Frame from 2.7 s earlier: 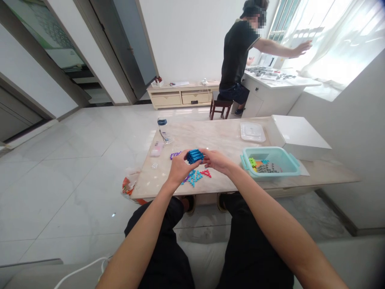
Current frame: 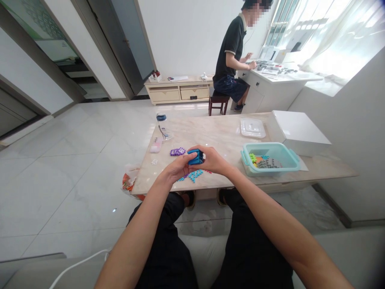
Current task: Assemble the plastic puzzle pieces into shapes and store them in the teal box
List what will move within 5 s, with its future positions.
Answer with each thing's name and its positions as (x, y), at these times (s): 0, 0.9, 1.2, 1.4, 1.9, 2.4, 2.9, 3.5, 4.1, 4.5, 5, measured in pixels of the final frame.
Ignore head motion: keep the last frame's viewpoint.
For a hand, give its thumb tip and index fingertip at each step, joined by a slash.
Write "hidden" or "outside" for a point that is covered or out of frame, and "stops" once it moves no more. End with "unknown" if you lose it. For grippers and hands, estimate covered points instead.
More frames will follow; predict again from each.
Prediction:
stack of blue puzzle pieces: (196, 157) (197, 157) (206, 152) (203, 154) (192, 154) (179, 143) (176, 143) (180, 146) (186, 147) (190, 148) (190, 152)
blue square puzzle piece: hidden hidden (195, 155) (195, 155) (195, 155) (195, 155) (194, 156) (192, 141) (187, 144) hidden hidden
left hand: (197, 154)/(199, 156) (198, 152)/(199, 154) (206, 150)/(208, 152) (201, 151)/(204, 154) (193, 153)/(197, 155) (180, 139)/(182, 142) (177, 138)/(179, 141) (181, 142)/(184, 145) (189, 144)/(191, 146) (191, 146)/(195, 149) (190, 150)/(195, 153)
right hand: (190, 167)/(187, 152) (193, 165)/(191, 155) (203, 160)/(201, 151) (199, 161)/(197, 153) (188, 163)/(185, 150) (212, 158)/(211, 157) (195, 160)/(196, 157) (191, 141)/(193, 141) (189, 145)/(191, 146) (188, 158)/(188, 138) (185, 161)/(184, 149)

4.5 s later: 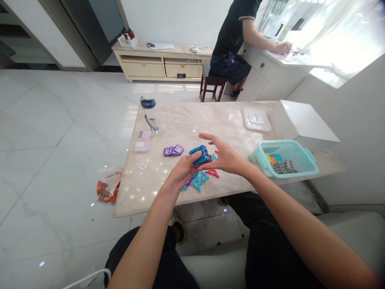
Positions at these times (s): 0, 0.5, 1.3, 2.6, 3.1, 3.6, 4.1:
stack of blue puzzle pieces: (200, 155) (202, 162) (201, 165) (177, 149) (189, 155) (182, 153) (194, 155)
blue square puzzle piece: hidden hidden hidden (193, 172) (198, 160) (205, 148) (200, 151)
left hand: (203, 153)/(205, 155) (204, 159)/(207, 160) (207, 162)/(209, 160) (183, 143)/(182, 146) (197, 151)/(197, 154) (191, 148)/(191, 150) (202, 152)/(202, 151)
right hand: (200, 171)/(198, 140) (196, 175)/(192, 157) (196, 177)/(190, 161) (197, 176)/(195, 171) (195, 174)/(190, 170) (206, 154)/(207, 145) (203, 158)/(201, 152)

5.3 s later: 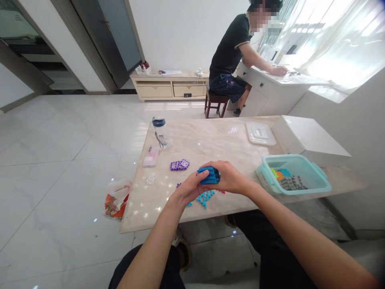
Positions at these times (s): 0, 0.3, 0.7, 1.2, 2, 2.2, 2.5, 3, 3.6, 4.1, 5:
stack of blue puzzle pieces: (208, 175) (208, 176) (207, 176) (209, 169) (201, 163) (204, 163) (205, 162) (204, 156) (306, 158) (288, 165) (284, 170)
left hand: (210, 172)/(215, 171) (213, 175)/(215, 172) (211, 176)/(215, 171) (215, 172)/(208, 164) (203, 163)/(201, 161) (204, 164)/(203, 161) (206, 164)/(202, 160) (197, 154)/(195, 155) (194, 156)/(197, 155) (192, 157)/(196, 156) (166, 155)/(167, 153)
right hand: (203, 187)/(200, 173) (203, 188)/(200, 173) (203, 188)/(198, 173) (210, 175)/(206, 165) (203, 164)/(203, 160) (203, 164)/(202, 161) (201, 161)/(201, 160) (207, 158)/(210, 154) (300, 159)/(306, 160) (287, 164)/(293, 166) unknown

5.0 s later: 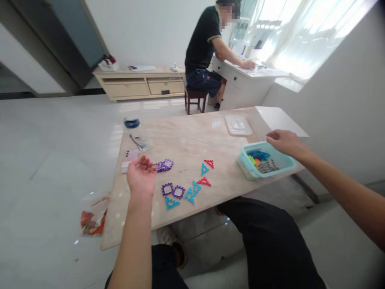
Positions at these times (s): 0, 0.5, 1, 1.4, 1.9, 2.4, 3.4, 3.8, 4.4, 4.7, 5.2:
left hand: (143, 159)/(145, 157) (148, 163)/(150, 160) (157, 163)/(157, 160) (156, 162)/(156, 160) (155, 162)/(155, 159) (155, 162)/(156, 159) (161, 159)/(164, 160) (164, 159)/(167, 160) (162, 164)/(164, 165) (158, 177)/(159, 177) (108, 178)/(110, 175)

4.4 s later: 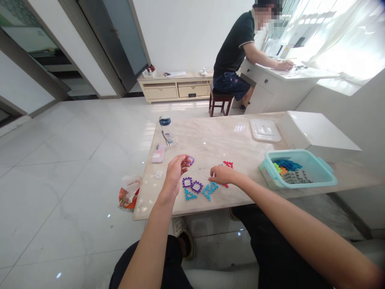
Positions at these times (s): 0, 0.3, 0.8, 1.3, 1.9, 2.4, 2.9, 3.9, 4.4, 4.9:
pile of purple puzzle pieces: (189, 161) (189, 161) (189, 161) (180, 163) (194, 168) (187, 166) stops
purple square puzzle piece: hidden (189, 160) (189, 160) (197, 164) (207, 168) (197, 168) (185, 162) (194, 165) (195, 168) (198, 166)
purple square puzzle piece: hidden hidden hidden hidden (201, 168) (201, 168) (201, 168) (211, 164) (205, 168) (201, 167)
left hand: (187, 156)/(189, 158) (183, 167)/(184, 167) (147, 161)/(148, 159) (144, 161)/(143, 159) (172, 166)/(172, 164) (194, 169)/(191, 165) (191, 159)/(187, 161) (198, 163)/(195, 162) (207, 170)/(203, 166) (203, 165)/(199, 170)
right hand: (210, 180)/(212, 178) (210, 180)/(212, 178) (199, 165)/(197, 159) (182, 169)/(179, 163) (208, 174)/(205, 163) (203, 172)/(193, 163) (208, 169)/(205, 161) (213, 162)/(210, 160) (207, 162)/(203, 164) (201, 175)/(195, 164)

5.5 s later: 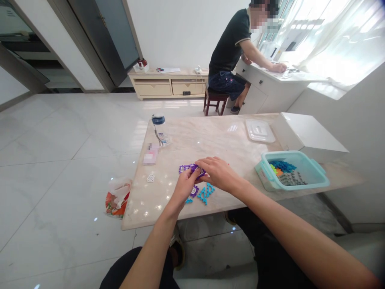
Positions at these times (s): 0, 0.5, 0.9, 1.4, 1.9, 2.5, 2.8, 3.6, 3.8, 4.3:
purple square puzzle piece: (197, 170) (195, 171) (195, 172) (197, 173) (196, 170) (174, 161) (179, 164) (197, 168) (195, 171) (194, 175)
purple square puzzle piece: (200, 171) (198, 172) (198, 173) (200, 173) (198, 171) (174, 161) (179, 164) (198, 168) (195, 171) (194, 175)
purple square puzzle piece: (193, 170) (193, 170) (193, 170) (193, 170) (193, 170) (193, 170) (194, 167) (212, 169) (205, 172) (202, 176)
left hand: (203, 167)/(203, 173) (204, 170)/(201, 177) (206, 172)/(202, 177) (208, 174)/(202, 180) (203, 170)/(201, 174) (176, 158)/(172, 157) (182, 161)/(179, 161) (202, 166)/(199, 164) (204, 167)/(201, 167) (205, 175)/(202, 173)
right hand: (199, 179)/(195, 169) (199, 178)/(196, 169) (200, 178)/(194, 170) (201, 179)/(195, 171) (198, 178)/(194, 168) (200, 168)/(199, 162) (196, 172)/(195, 164) (215, 174)/(206, 165) (211, 172)/(200, 168) (212, 173)/(194, 168)

